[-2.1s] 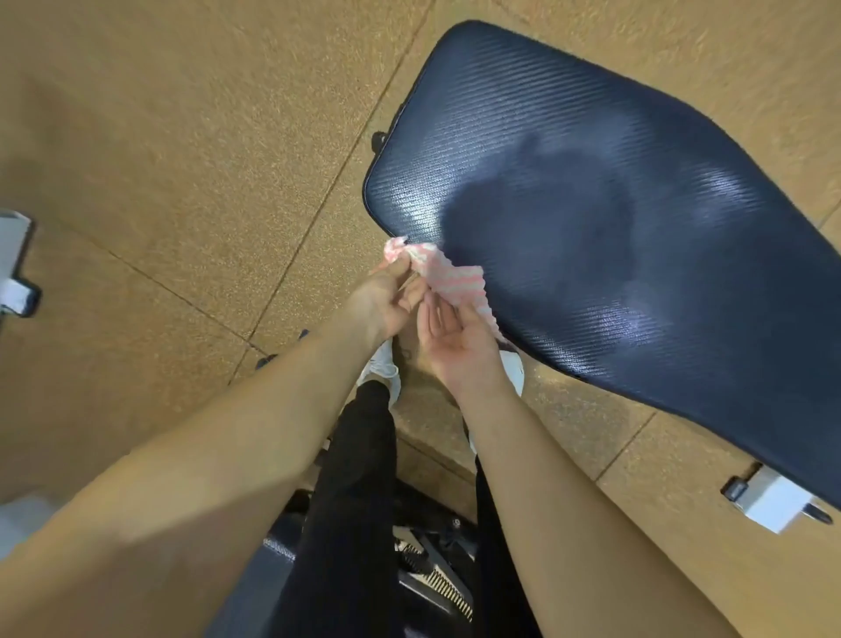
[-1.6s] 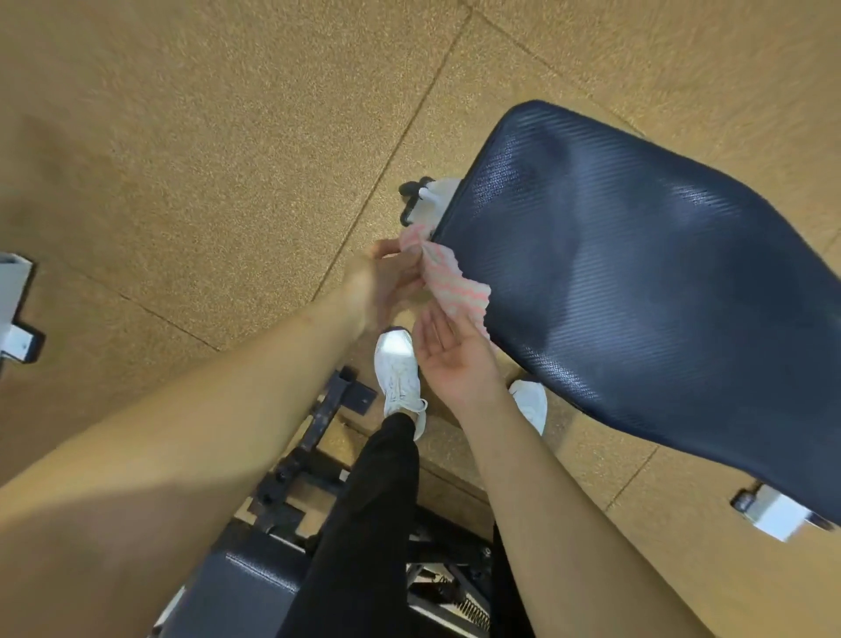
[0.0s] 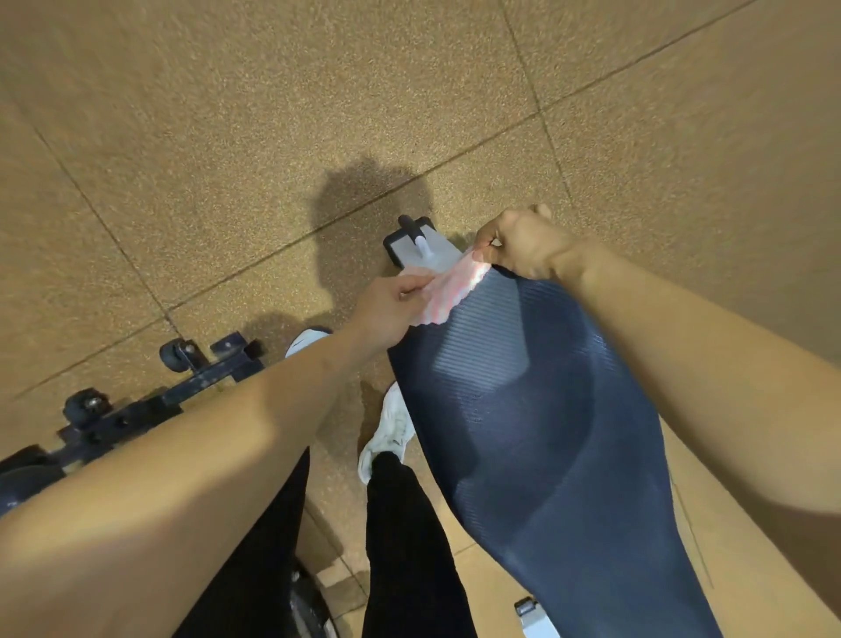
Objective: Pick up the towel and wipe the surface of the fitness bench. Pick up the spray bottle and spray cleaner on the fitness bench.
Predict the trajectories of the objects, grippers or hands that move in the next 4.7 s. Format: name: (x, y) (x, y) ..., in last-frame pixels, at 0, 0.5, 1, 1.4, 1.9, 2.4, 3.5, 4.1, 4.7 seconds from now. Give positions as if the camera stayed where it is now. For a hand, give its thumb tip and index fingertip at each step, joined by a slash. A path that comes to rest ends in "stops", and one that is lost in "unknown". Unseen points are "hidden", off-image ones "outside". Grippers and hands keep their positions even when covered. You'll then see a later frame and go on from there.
pink striped towel: (447, 287) (503, 256) (438, 286) (299, 396) (102, 512) (1, 582) (8, 586) stops
left hand: (427, 290)/(436, 279) (484, 261)/(500, 250) (400, 269)/(404, 253) (130, 555)/(121, 470) outside outside outside outside outside
right hand: (474, 251)/(476, 252) (567, 242)/(570, 254) (505, 310)/(492, 313) (186, 565)/(139, 534) outside outside outside outside outside

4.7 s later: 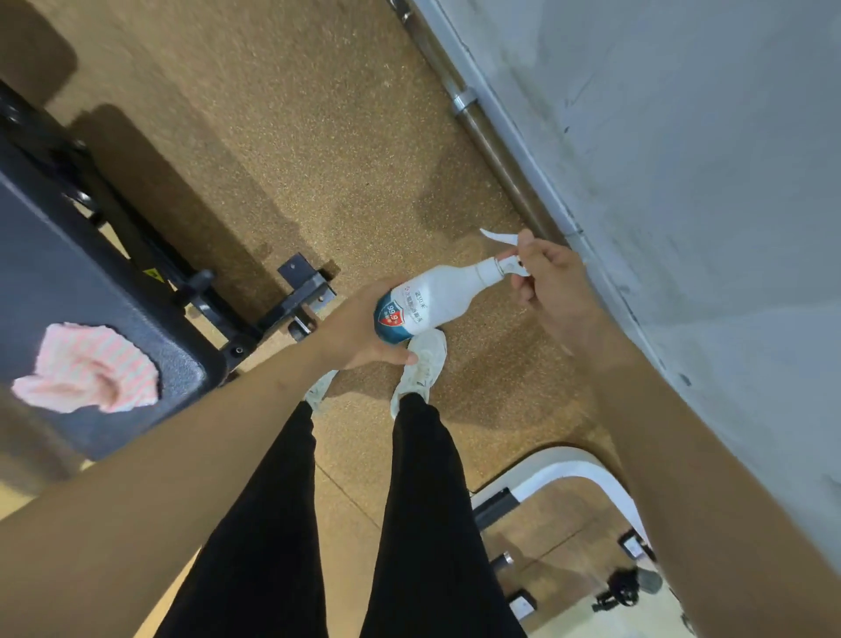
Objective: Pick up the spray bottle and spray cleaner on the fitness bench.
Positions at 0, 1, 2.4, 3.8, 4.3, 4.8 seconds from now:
pink striped towel: (89, 370) (89, 370) (92, 432) outside outside outside
white spray bottle with teal label: (436, 296) (160, 418) (85, 318) (59, 478) (50, 605) outside
left hand: (420, 361)/(407, 286) outside/(80, 550) (54, 447)/(97, 445) outside outside outside
right hand: (523, 233)/(498, 258) outside outside outside outside outside

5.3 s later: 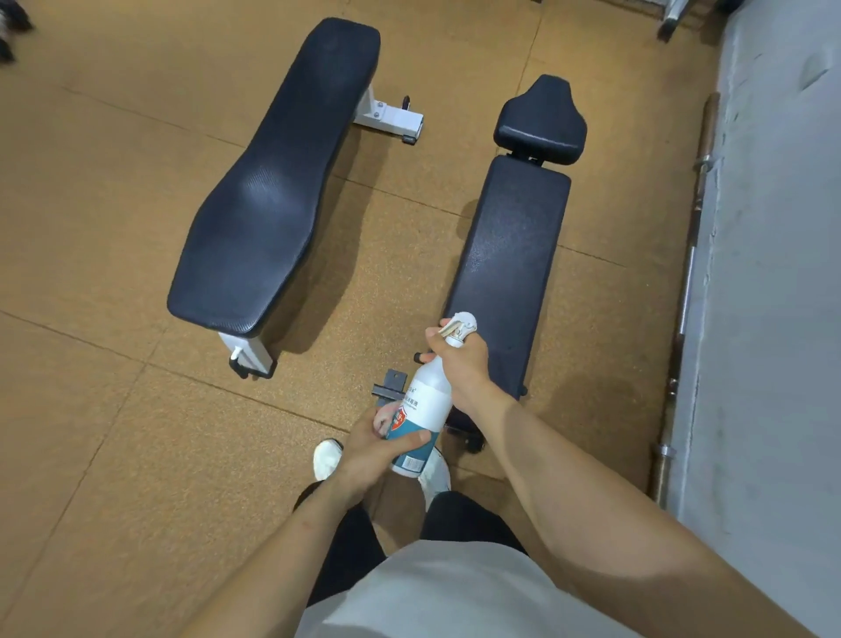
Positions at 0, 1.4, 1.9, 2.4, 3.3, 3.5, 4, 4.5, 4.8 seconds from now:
pink striped towel: (385, 418) (349, 209) (381, 143) (417, 76) (491, 27) (487, 23) (428, 47) (405, 100) (396, 151)
white spray bottle with teal label: (426, 403) (390, 226) (421, 158) (454, 97) (527, 38) (525, 27) (468, 45) (442, 102) (433, 153)
left hand: (430, 440)/(404, 415) (354, 241)/(369, 224) (387, 170)/(399, 156) (419, 94)/(433, 91) (501, 45)/(506, 36) (500, 41)/(504, 35) (433, 67)/(447, 59) (406, 122)/(423, 111) (399, 177)/(416, 165)
right hand: (432, 333)/(439, 332) (435, 195)/(440, 207) (467, 138)/(465, 146) (502, 84)/(499, 95) (561, 20)/(569, 23) outside/(564, 3) (509, 2)/(516, 15) (489, 55)/(493, 73) (480, 103)/(482, 116)

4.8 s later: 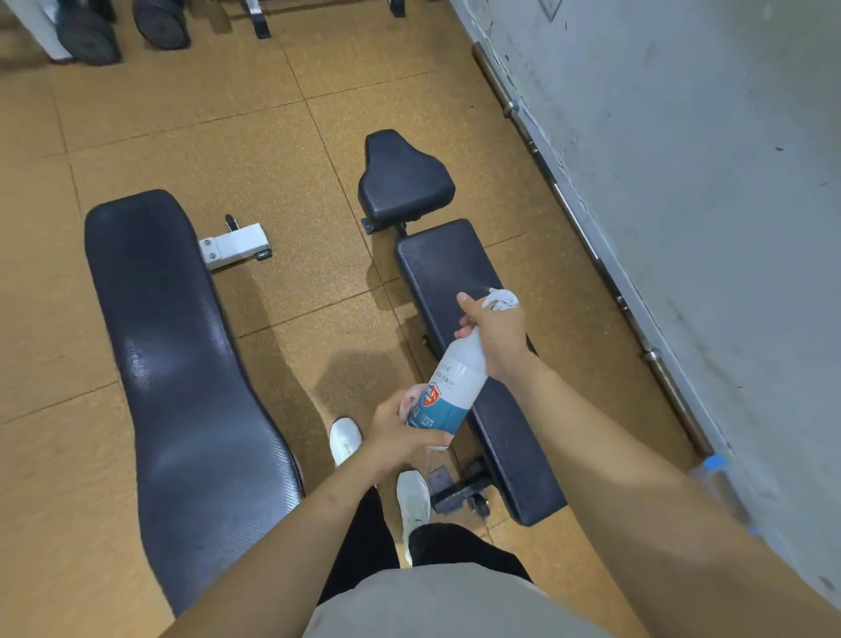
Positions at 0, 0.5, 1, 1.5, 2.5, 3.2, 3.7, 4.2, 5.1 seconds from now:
pink striped towel: (410, 400) (448, 501) (479, 590) outside outside outside outside outside outside
white spray bottle with teal label: (455, 380) (498, 475) (533, 576) outside outside outside outside outside outside
left hand: (453, 438)/(434, 391) (499, 556)/(469, 486) outside/(503, 579) outside outside outside outside outside outside
right hand: (460, 300)/(473, 313) (500, 397)/(510, 396) (544, 480)/(558, 480) (572, 564)/(582, 565) outside outside outside outside outside

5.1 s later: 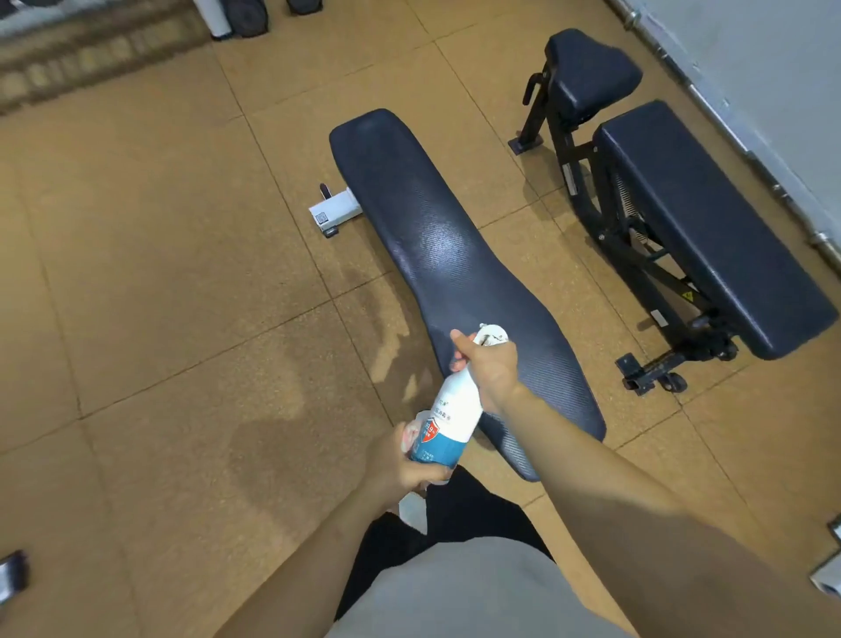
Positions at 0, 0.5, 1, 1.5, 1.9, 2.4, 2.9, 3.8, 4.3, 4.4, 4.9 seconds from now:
pink striped towel: (413, 431) (363, 401) (330, 422) (382, 485) (390, 498) (320, 374) (249, 245) (245, 108) (201, 91) (196, 85) (218, 119)
white spray bottle with teal label: (453, 410) (399, 382) (364, 419) (422, 503) (431, 519) (357, 376) (284, 235) (277, 97) (229, 86) (222, 84) (244, 127)
left hand: (453, 477)/(436, 443) (390, 444)/(385, 399) (333, 476)/(352, 428) (368, 551)/(396, 506) (375, 573)/(402, 525) (319, 428)/(333, 399) (246, 283)/(267, 267) (244, 133)/(261, 129) (186, 104)/(218, 114) (176, 97)/(213, 109) (195, 139)/(228, 137)
right hand: (448, 336)/(464, 348) (403, 311)/(414, 329) (392, 356)/(402, 363) (481, 445)/(482, 467) (490, 455)/(492, 481) (403, 302)/(403, 324) (315, 165)/(325, 181) (302, 45)/(311, 52) (270, 43)/(274, 53) (273, 45)/(266, 56) (304, 89)/(308, 113)

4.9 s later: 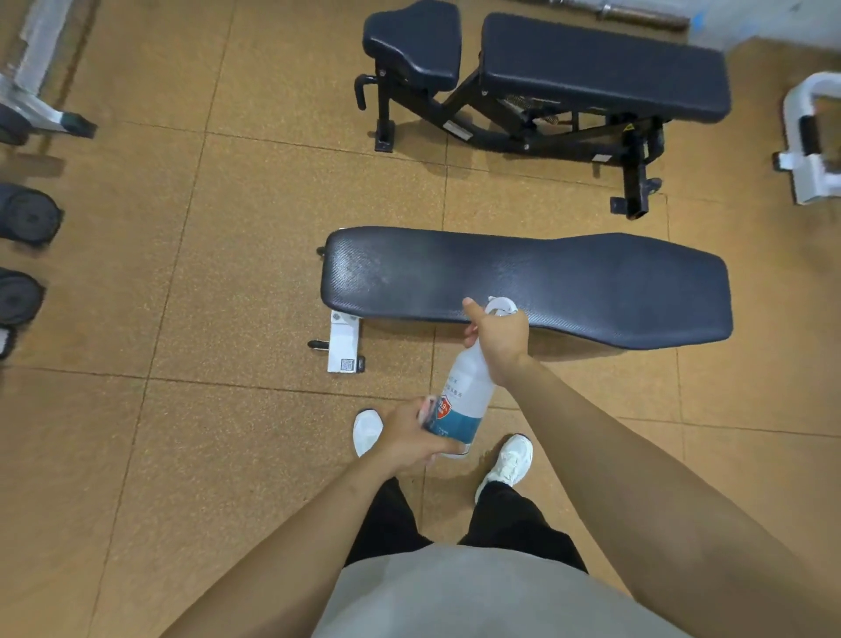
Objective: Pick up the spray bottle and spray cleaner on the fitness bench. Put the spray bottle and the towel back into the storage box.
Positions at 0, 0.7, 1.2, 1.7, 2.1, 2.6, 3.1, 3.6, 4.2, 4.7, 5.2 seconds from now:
pink striped towel: (427, 410) (699, 423) (766, 383) outside outside outside outside outside outside outside outside
white spray bottle with teal label: (467, 388) (739, 410) (807, 373) outside outside outside outside outside outside outside outside
left hand: (466, 447)/(452, 411) (741, 474)/(717, 443) (818, 426)/(779, 401) outside outside outside outside outside outside outside outside
right hand: (468, 301)/(477, 314) (736, 342)/(753, 345) (803, 311)/(814, 321) outside outside outside outside outside outside outside outside

